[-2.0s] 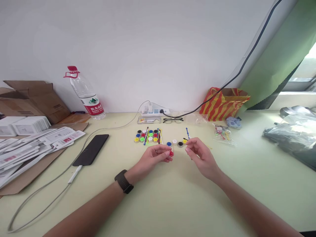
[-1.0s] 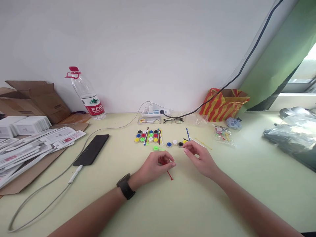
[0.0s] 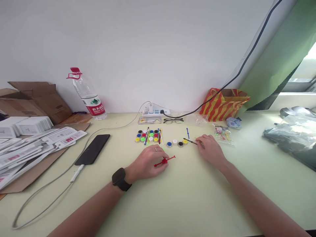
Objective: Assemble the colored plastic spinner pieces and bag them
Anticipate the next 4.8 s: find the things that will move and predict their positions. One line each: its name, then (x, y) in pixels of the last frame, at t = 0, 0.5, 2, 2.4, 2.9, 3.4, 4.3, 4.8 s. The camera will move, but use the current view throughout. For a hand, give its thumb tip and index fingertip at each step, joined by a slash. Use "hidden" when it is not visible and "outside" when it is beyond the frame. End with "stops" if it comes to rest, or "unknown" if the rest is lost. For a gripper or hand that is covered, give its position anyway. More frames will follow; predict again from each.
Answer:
red spinner with stick: (165, 161) (162, 153) (155, 151) stops
white plastic stick: hidden (194, 136) (192, 141) (193, 141) (193, 142) (192, 142) (189, 143) (183, 153)
left hand: (168, 164)/(171, 162) (163, 155)/(166, 152) (155, 153)/(153, 152) (155, 153)/(155, 151) (156, 153)/(158, 150) (156, 152)/(159, 146) (165, 155)/(170, 149) (172, 160)/(172, 165)
right hand: (199, 143)/(196, 143) (199, 141)/(199, 143) (194, 142)/(191, 141) (193, 142)/(190, 140) (194, 142)/(190, 141) (193, 143)/(190, 141) (190, 143)/(185, 145) (177, 157)/(173, 159)

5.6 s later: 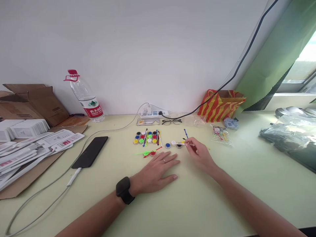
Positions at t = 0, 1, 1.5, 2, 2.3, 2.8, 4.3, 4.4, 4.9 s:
red spinner with stick: (153, 153) (152, 152) (155, 146) stops
white plastic stick: (182, 144) (183, 148) (179, 151) (178, 159) (172, 160) (169, 162) (173, 159) stops
white spinner disc: (173, 143) (175, 151) (168, 159) (170, 160) (170, 161) (171, 161) (172, 156) stops
left hand: (177, 179)/(183, 163) (170, 166)/(172, 150) (172, 163)/(170, 160) (175, 166)/(175, 161) (175, 164)/(176, 162) (176, 165)/(176, 162) (172, 159)/(171, 155) stops
right hand: (187, 144)/(186, 146) (189, 147)/(185, 149) (184, 151)/(183, 153) (175, 160)/(174, 164) (176, 159)/(174, 162) (177, 161)/(176, 162) (183, 157)/(178, 143) (184, 157)/(184, 136) (179, 157)/(180, 152)

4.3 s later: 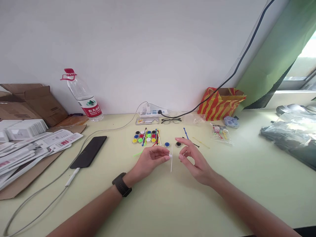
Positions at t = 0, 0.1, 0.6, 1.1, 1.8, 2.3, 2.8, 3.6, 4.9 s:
right hand: (181, 157)/(177, 142) (182, 157)/(183, 136) (178, 156)/(179, 152) (177, 157)/(179, 154) (178, 158)/(178, 151) (176, 160)/(178, 155) (182, 157)/(177, 151) (184, 155)/(178, 147) (181, 157)/(179, 148)

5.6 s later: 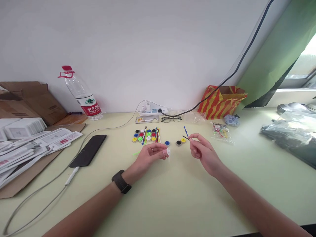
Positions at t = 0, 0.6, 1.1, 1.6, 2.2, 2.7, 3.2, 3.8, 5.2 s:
white plastic stick: (169, 152) (162, 145) (163, 149) (165, 160) (166, 161) (163, 157) (158, 152) (155, 150) (147, 150)
white spinner disc: (168, 152) (164, 145) (161, 149) (164, 159) (166, 159) (160, 157) hidden hidden (147, 150)
black plastic stick: (187, 138) (190, 140) (192, 140) (191, 139) (191, 140) (192, 140) (186, 139) (187, 142) (176, 159)
black spinner disc: (178, 143) (178, 143) (178, 143) (178, 143) (178, 143) (178, 143) (178, 143) (178, 143) (167, 159)
left hand: (168, 153)/(168, 149) (150, 134)/(164, 142) (162, 146)/(167, 145) (172, 162)/(170, 158) (169, 162)/(169, 161) (166, 158)/(168, 155) (160, 152)/(162, 150) (154, 150)/(160, 148) (170, 163)/(171, 160)
right hand: (190, 140)/(190, 141) (193, 143)/(189, 142) (195, 142)/(193, 143) (193, 141)/(190, 138) (191, 143)/(188, 141) (192, 140)/(190, 140) (191, 142)/(188, 142) (190, 144)/(187, 144) (182, 159)/(179, 162)

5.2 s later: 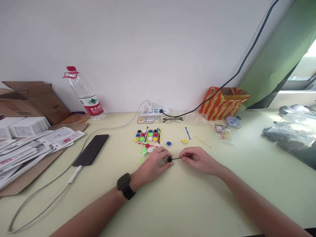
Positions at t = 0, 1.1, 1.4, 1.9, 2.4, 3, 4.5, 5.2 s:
black plastic stick: (178, 159) (173, 158) (172, 159) (169, 161) (172, 159) (175, 158) (176, 160) (173, 156)
black spinner disc: (169, 159) (173, 158) (173, 158) (171, 158) (173, 156) (173, 156) (176, 160) (175, 157)
left hand: (172, 163)/(174, 160) (180, 169)/(181, 157) (179, 164)/(181, 157) (176, 162)/(177, 158) (173, 156)/(176, 154) (174, 160)/(170, 156) (177, 164)/(175, 160) (175, 159)/(175, 155)
right hand: (184, 159)/(181, 162) (180, 157)/(176, 155) (179, 157)/(176, 155) (180, 160)/(177, 162) (182, 153)/(178, 153) (186, 154)/(179, 149) (180, 159)/(182, 160) (180, 160)/(179, 160)

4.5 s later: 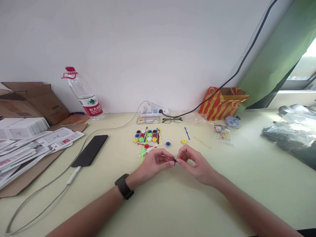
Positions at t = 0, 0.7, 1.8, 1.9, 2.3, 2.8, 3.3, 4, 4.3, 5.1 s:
black plastic stick: (175, 161) (172, 156) (171, 159) (170, 159) (169, 160) (171, 160) (175, 153) (179, 151) (181, 152) (184, 151)
black spinner disc: (175, 161) (174, 158) (171, 158) (171, 158) (171, 159) (172, 158) (175, 156) (179, 152) (181, 152) (184, 151)
blue plastic stick: (187, 133) (187, 133) (187, 133) (187, 133) (187, 133) (187, 133) (187, 133) (189, 134) (192, 139) (191, 140)
left hand: (175, 165)/(174, 161) (173, 160)/(174, 155) (177, 162)/(176, 158) (177, 163)/(177, 158) (176, 163)/(175, 159) (173, 162)/(175, 150) (172, 163)/(177, 160) (174, 172)/(180, 158) (174, 173)/(179, 164) (175, 171)/(181, 156)
right hand: (178, 160)/(180, 161) (179, 160)/(178, 161) (179, 161)/(176, 160) (180, 160)/(176, 159) (178, 160)/(176, 157) (178, 154)/(178, 153) (181, 148)/(180, 148) (194, 145)/(187, 141) (197, 145)/(191, 145) (195, 143)/(190, 138)

